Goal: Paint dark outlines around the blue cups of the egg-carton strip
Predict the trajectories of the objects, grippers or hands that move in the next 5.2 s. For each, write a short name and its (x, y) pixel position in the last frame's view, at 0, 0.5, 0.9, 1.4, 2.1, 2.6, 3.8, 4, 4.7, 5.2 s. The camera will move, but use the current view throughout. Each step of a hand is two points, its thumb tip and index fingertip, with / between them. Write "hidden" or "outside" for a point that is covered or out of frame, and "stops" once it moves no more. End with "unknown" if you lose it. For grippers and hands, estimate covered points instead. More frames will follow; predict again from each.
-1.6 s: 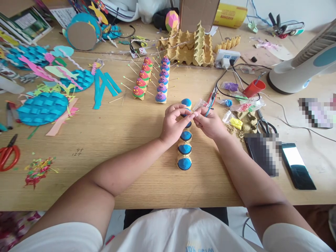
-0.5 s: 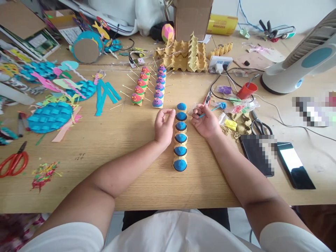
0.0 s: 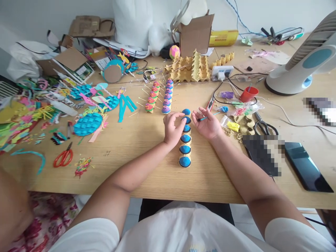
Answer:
thin blue craft tool: (203, 118) (194, 122) (210, 124) (204, 133) stops
black clay strip: hidden (188, 122) (189, 125) (187, 137) stops
left hand: (185, 118)/(183, 116) (188, 124)/(186, 120) (184, 128)/(182, 126) (188, 138)/(187, 134) stops
right hand: (204, 105)/(200, 109) (195, 105)/(188, 109) (191, 123)/(191, 123) (188, 135)/(188, 138) (186, 135)/(186, 140) (185, 141)/(183, 139) (186, 135)/(187, 140) (189, 132)/(192, 145) (188, 133)/(193, 144) (186, 136)/(185, 139)

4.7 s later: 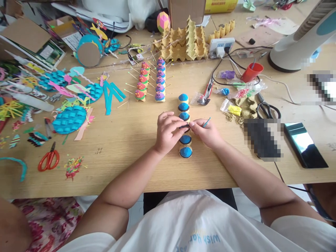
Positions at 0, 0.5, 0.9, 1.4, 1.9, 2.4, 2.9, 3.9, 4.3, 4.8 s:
right hand: (189, 121)/(194, 133) (187, 125)/(184, 128) (189, 124)/(192, 135) (187, 124)/(185, 129) (188, 124)/(186, 129) (187, 125)/(185, 128) (187, 125)/(185, 128) (189, 121)/(190, 130) stops

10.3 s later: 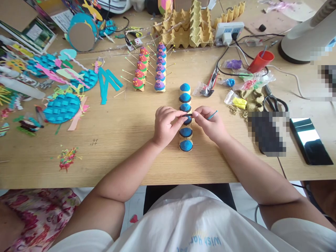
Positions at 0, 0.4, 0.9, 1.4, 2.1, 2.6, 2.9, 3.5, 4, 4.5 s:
right hand: (192, 112)/(193, 118) (194, 109)/(191, 122) (190, 112)/(191, 115) (190, 113)/(191, 116) (189, 114)/(191, 117) (192, 110)/(191, 121) (189, 115)/(189, 115) (188, 116)/(189, 118) (192, 113)/(191, 124) (186, 122)/(188, 118)

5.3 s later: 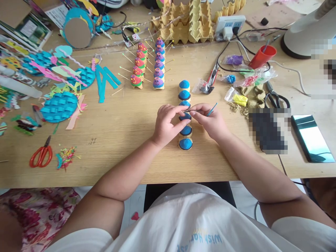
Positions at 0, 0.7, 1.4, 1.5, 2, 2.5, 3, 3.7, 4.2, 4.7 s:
left hand: (189, 119)/(188, 109) (190, 117)/(190, 116) (188, 116)/(187, 116) (188, 116)/(187, 117) (188, 116)/(187, 115) (188, 117)/(187, 115) (187, 115)/(187, 114) (188, 116)/(186, 116) (188, 115)/(186, 117) (186, 114)/(181, 122)
right hand: (189, 111)/(190, 113) (194, 107)/(198, 124) (186, 114)/(190, 122) (188, 111)/(190, 123) (188, 114)/(189, 116) (187, 116)/(189, 117) (191, 109)/(191, 119) (188, 111)/(189, 121) (193, 107)/(190, 119) (188, 112)/(190, 119)

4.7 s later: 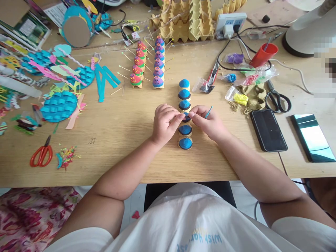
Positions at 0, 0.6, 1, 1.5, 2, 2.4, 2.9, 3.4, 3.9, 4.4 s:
thin blue craft tool: (208, 113) (208, 114) (208, 113) (207, 115) (208, 111) (209, 112) (211, 111) (213, 110) stops
left hand: (185, 114)/(181, 121) (182, 113)/(184, 116) (188, 118)/(188, 114) (186, 116)/(184, 119) (183, 113)/(181, 117) (188, 115)/(188, 114) (186, 114)/(185, 111) stops
right hand: (188, 112)/(190, 118) (183, 120)/(188, 116) (184, 118)/(189, 118) (187, 113)/(188, 124) (188, 113)/(190, 116) (189, 112)/(189, 116) (188, 114)/(189, 112) (189, 111)/(192, 112) (189, 110)/(192, 113) (192, 107)/(194, 112)

